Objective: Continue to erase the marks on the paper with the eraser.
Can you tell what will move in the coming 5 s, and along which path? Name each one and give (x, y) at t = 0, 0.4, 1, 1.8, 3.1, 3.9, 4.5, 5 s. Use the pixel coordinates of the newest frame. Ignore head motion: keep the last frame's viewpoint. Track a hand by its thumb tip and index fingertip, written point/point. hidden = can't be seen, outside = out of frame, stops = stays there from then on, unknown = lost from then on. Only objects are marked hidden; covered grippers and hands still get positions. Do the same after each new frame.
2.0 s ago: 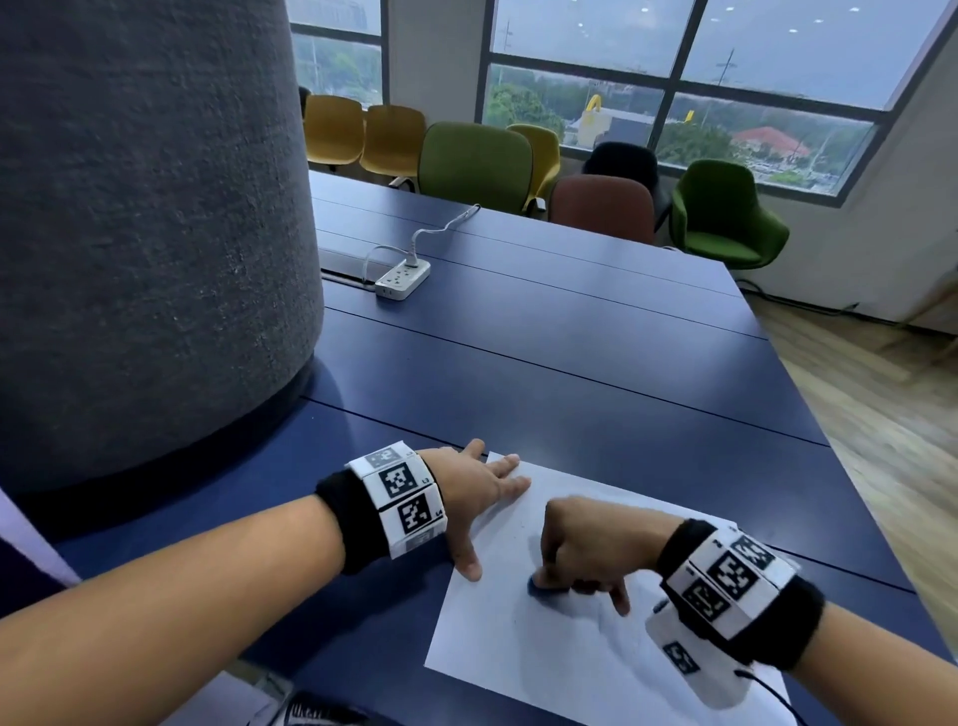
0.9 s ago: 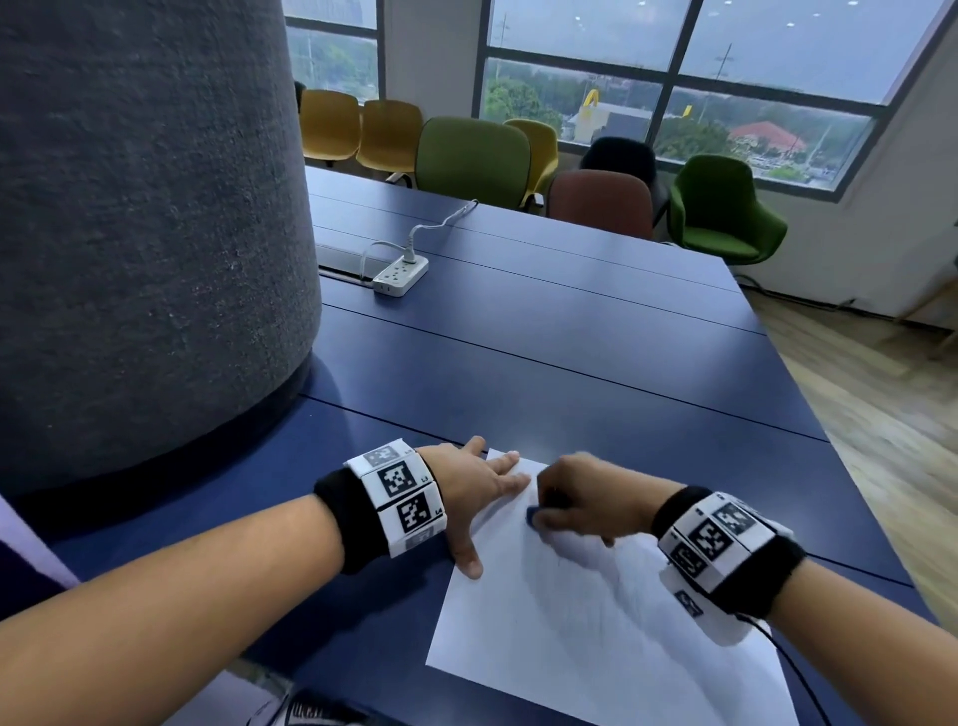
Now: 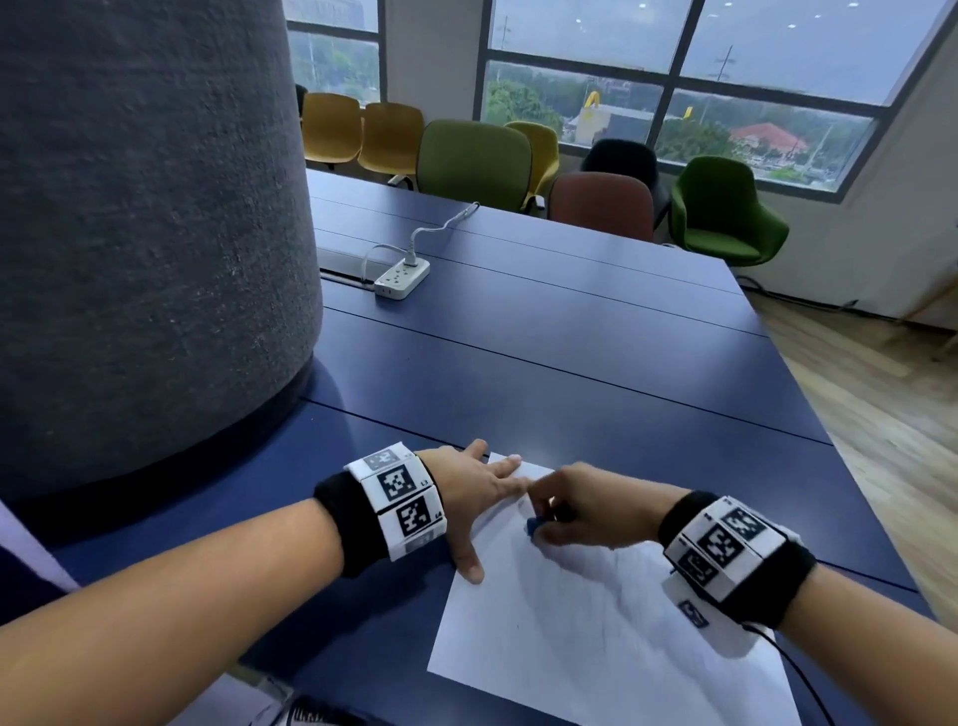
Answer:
small blue eraser: (534, 527) (553, 517) (554, 513) (541, 544) (536, 595) (548, 571) (539, 542) (539, 549)
right hand: (537, 535)/(553, 532) (555, 517)/(575, 515) (558, 515)/(580, 514) (545, 552)/(564, 545) (541, 599)/(568, 591) (553, 582)/(575, 572) (542, 546)/(565, 544) (547, 547)/(564, 540)

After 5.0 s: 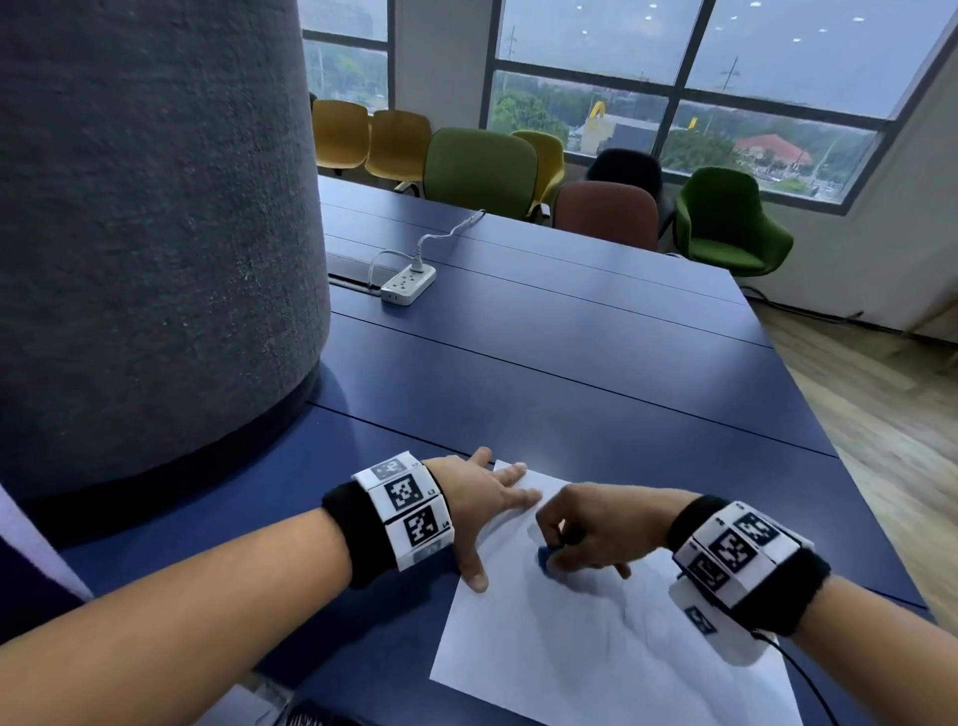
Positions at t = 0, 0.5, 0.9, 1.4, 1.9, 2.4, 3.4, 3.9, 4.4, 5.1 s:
small blue eraser: (545, 558) (554, 546) (554, 617) (555, 545) (557, 541) (553, 508) (570, 537) (574, 515) (588, 497) (570, 530)
right hand: (553, 556)/(570, 550) (556, 554)/(578, 548) (560, 613)/(582, 609) (561, 545)/(588, 560) (561, 534)/(593, 547) (556, 505)/(586, 518) (574, 531)/(601, 545) (577, 513)/(603, 531) (589, 496)/(616, 517) (575, 523)/(601, 541)

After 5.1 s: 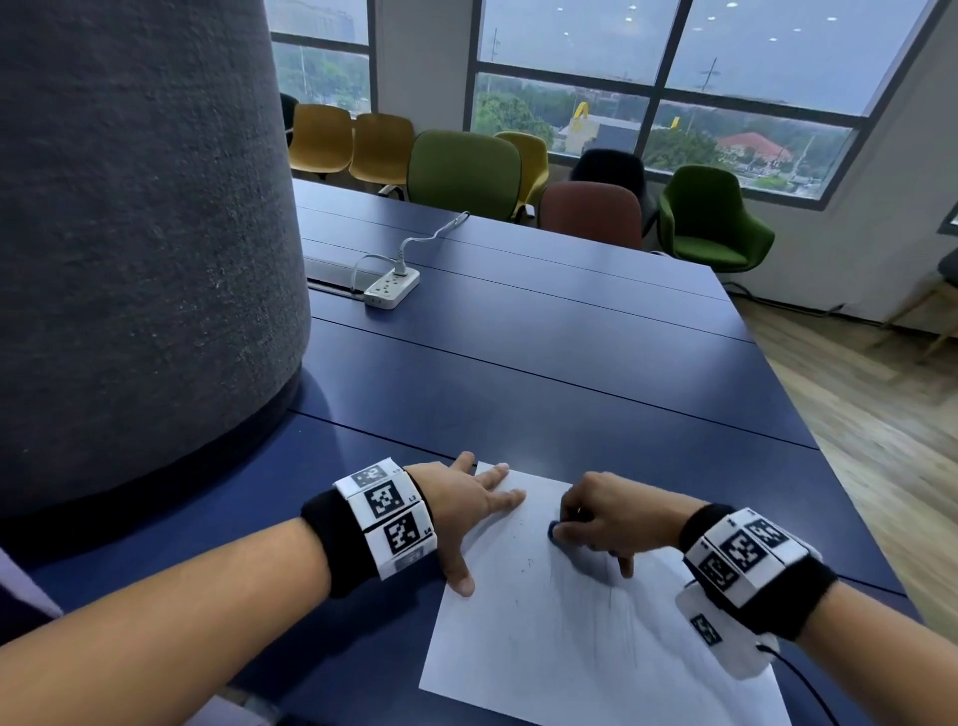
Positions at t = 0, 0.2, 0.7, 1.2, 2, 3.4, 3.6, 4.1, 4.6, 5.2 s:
small blue eraser: (554, 531) (567, 506) (561, 529) (553, 563) (557, 542) (548, 600) (544, 535) (551, 633) (559, 664) (562, 611)
right hand: (559, 524)/(585, 541) (569, 505)/(594, 523) (563, 527)/(590, 542) (556, 559)/(581, 569) (555, 543)/(588, 556) (553, 587)/(580, 595) (542, 536)/(572, 551) (552, 622)/(583, 627) (562, 644)/(598, 656) (563, 604)/(601, 611)

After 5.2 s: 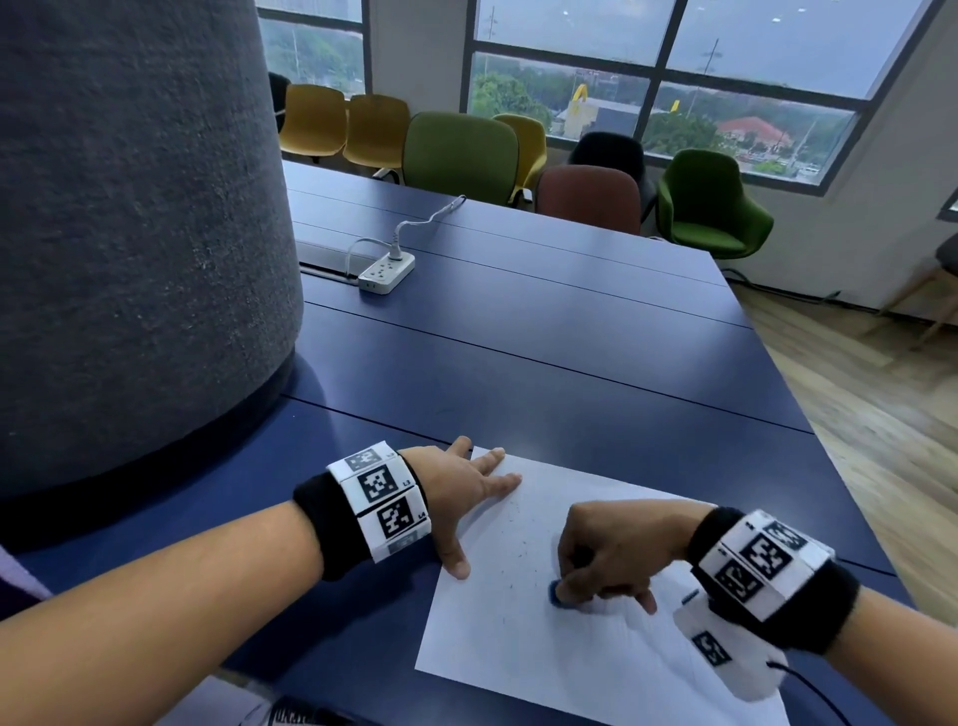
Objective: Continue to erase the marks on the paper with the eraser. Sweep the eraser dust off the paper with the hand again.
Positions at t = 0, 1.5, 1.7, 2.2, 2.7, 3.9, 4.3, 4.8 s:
small blue eraser: (557, 593) (652, 646) (658, 649) (660, 649) (659, 651) (661, 652) (623, 530) (568, 487)
left hand: (455, 572)/(519, 471) (528, 634)/(553, 540) (540, 724)/(572, 615) (527, 695)/(543, 574) (622, 624)/(614, 526) (525, 554)/(509, 463) (508, 575)/(536, 472) (506, 580)/(546, 472)
right hand: (558, 585)/(596, 592) (638, 659)/(649, 648) (644, 669)/(664, 659) (646, 671)/(663, 658) (643, 670)/(669, 660) (646, 674)/(684, 669) (616, 558)/(654, 541) (571, 495)/(573, 487)

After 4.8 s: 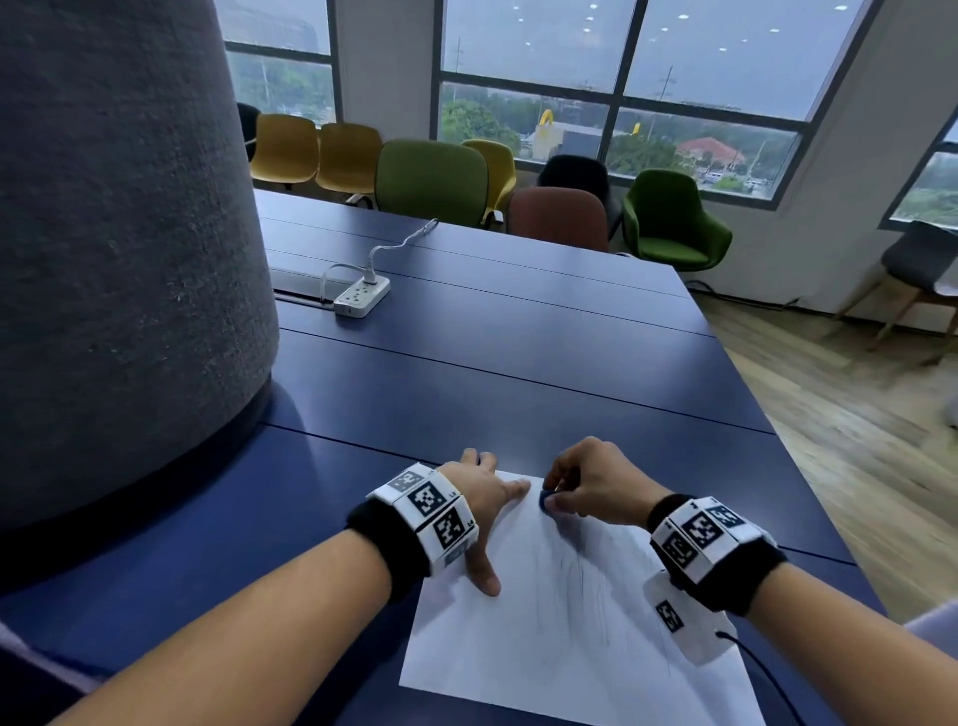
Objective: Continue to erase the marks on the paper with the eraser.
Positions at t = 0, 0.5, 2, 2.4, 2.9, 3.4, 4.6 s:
small blue eraser: (546, 498) (534, 526) (543, 546) (537, 531) (538, 572) (540, 630) (540, 536)
right hand: (549, 506)/(551, 498) (544, 529)/(541, 523) (557, 544)/(550, 543) (544, 534)/(540, 528) (549, 576)/(547, 572) (555, 623)/(545, 625) (553, 540)/(542, 539)

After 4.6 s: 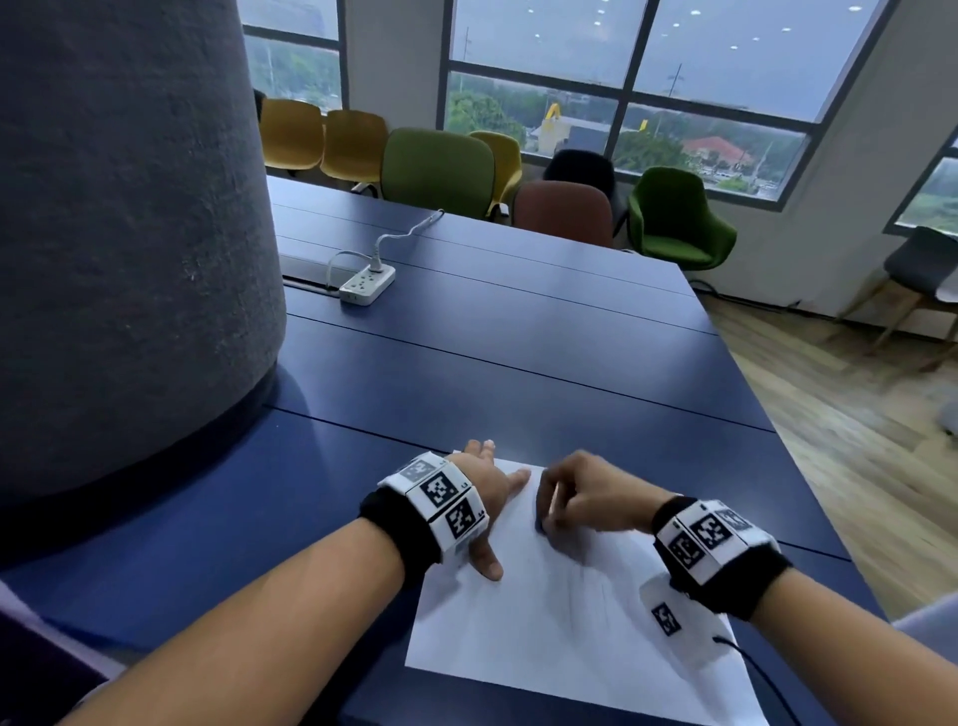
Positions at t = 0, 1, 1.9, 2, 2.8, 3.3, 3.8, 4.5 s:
small blue eraser: (542, 524) (553, 543) (551, 545) (552, 597) (561, 568) (577, 630) (568, 586) (558, 498)
right hand: (554, 527)/(544, 527) (571, 538)/(556, 540) (561, 550)/(561, 547) (571, 595)/(560, 596) (576, 574)/(570, 570) (592, 625)/(580, 621) (584, 585)/(579, 580) (561, 498)/(565, 493)

